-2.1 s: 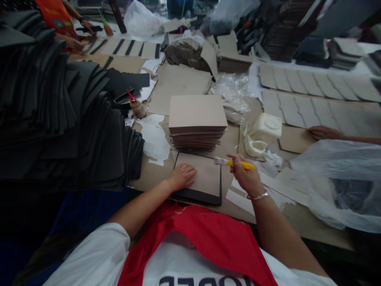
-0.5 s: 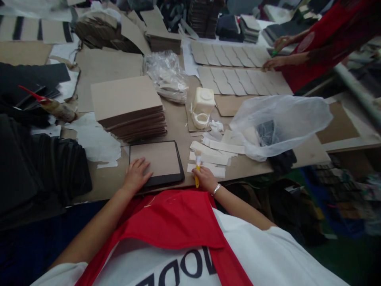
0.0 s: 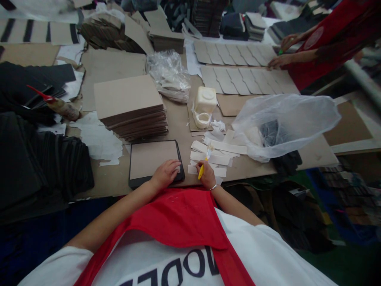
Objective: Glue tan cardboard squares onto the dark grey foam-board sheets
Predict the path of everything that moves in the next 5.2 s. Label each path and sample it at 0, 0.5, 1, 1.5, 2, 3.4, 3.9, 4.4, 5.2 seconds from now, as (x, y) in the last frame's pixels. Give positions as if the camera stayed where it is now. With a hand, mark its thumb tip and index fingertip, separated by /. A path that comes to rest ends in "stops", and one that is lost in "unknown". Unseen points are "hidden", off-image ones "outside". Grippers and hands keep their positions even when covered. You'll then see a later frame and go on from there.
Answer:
yellow-handled glue brush: (204, 164) (189, 157) (173, 145) (176, 138) (175, 139) (184, 158) (167, 147) (193, 143) (212, 138)
white paper strip: (207, 172) (172, 172) (155, 154) (157, 149) (155, 148) (145, 149) (145, 149) (145, 149) hidden
dark grey foam-board sheet: hidden hidden hidden hidden hidden hidden hidden (8, 96) (148, 161)
left hand: (176, 170)/(181, 163) (161, 155)/(159, 160) (134, 148)/(136, 154) (135, 144)/(134, 149) (135, 144)/(132, 147) (122, 178)/(110, 158) unknown
right hand: (197, 167)/(197, 166) (181, 161)/(183, 156) (164, 149)/(167, 147) (168, 143)/(170, 140) (169, 143)/(170, 139) (176, 159)/(176, 151) (155, 166)/(152, 151) (181, 147)/(184, 139) (215, 132)/(211, 137)

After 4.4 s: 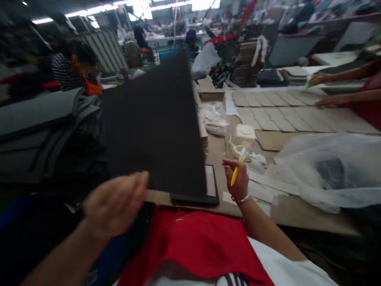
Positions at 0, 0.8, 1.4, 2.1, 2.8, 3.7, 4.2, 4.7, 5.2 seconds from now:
yellow-handled glue brush: (238, 168) (254, 168) (191, 182) (138, 207) (129, 215) (131, 204) (129, 206) (128, 210) (126, 214)
dark grey foam-board sheet: (155, 131) (191, 179) stops
left hand: (139, 191)/(147, 176) (194, 195)/(201, 191) (166, 186)/(167, 184) (108, 233)/(115, 236) (101, 234)/(106, 234) (108, 230)/(113, 227) (106, 229)/(111, 227) (108, 223)/(113, 221) (108, 222)/(117, 222)
right hand: (227, 169)/(230, 163) (258, 163)/(254, 167) (187, 179)/(185, 180) (134, 204)/(136, 209) (123, 218)/(124, 218) (127, 199)/(128, 203) (127, 200)/(127, 206) unknown

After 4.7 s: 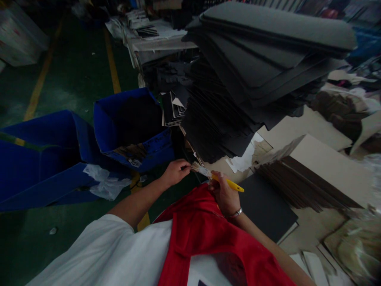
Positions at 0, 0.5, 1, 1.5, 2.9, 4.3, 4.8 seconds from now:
yellow-handled glue brush: (217, 180) (216, 183) (220, 180) hidden (211, 192) (200, 191) (196, 191)
left hand: (188, 166)/(190, 168) (196, 169)/(196, 174) (177, 165)/(176, 166) (177, 169)/(175, 175) (174, 160)/(175, 162) (182, 168)/(182, 171) (185, 166)/(187, 166)

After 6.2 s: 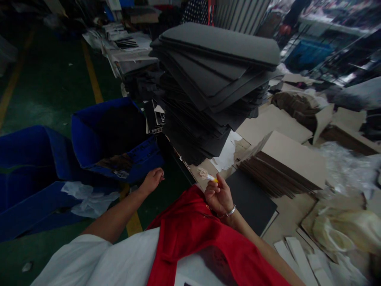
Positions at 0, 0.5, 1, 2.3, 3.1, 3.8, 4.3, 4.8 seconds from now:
yellow-handled glue brush: (213, 180) (221, 186) (232, 191) (231, 190) (222, 182) (228, 184) (207, 186) (244, 220)
left hand: (163, 172)/(163, 177) (155, 185)/(156, 183) (185, 178)/(188, 173) (234, 186)/(234, 187) (194, 169)/(195, 171) unknown
right hand: (217, 175)/(214, 180) (222, 175)/(223, 185) (229, 178)/(230, 186) (233, 178)/(232, 184) (237, 175)/(227, 180) (235, 177)/(227, 182) (202, 187)/(198, 179) (232, 237)/(231, 225)

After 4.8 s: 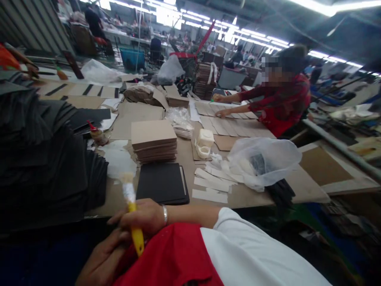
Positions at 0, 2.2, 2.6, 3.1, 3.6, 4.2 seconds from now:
yellow-handled glue brush: (133, 213) (208, 149) (213, 147) hidden hidden (149, 110)
left hand: (135, 241)/(146, 248) (168, 198)/(172, 192) (161, 182)/(163, 186) (157, 162)/(160, 156) (168, 147)/(164, 136) (166, 145)/(165, 135)
right hand: (127, 242)/(126, 231) (207, 152)/(207, 151) (212, 148)/(211, 149) unknown

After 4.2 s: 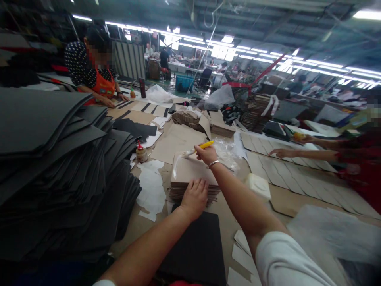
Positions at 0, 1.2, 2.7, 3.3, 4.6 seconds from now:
yellow-handled glue brush: (198, 148) hidden (225, 238) (224, 237) (232, 252)
tan cardboard square: (194, 169) (201, 157) (191, 235) stops
left hand: (207, 197)/(208, 182) (193, 178)/(189, 183) (167, 235)/(164, 239) (169, 236)/(165, 240) (177, 262)/(176, 242)

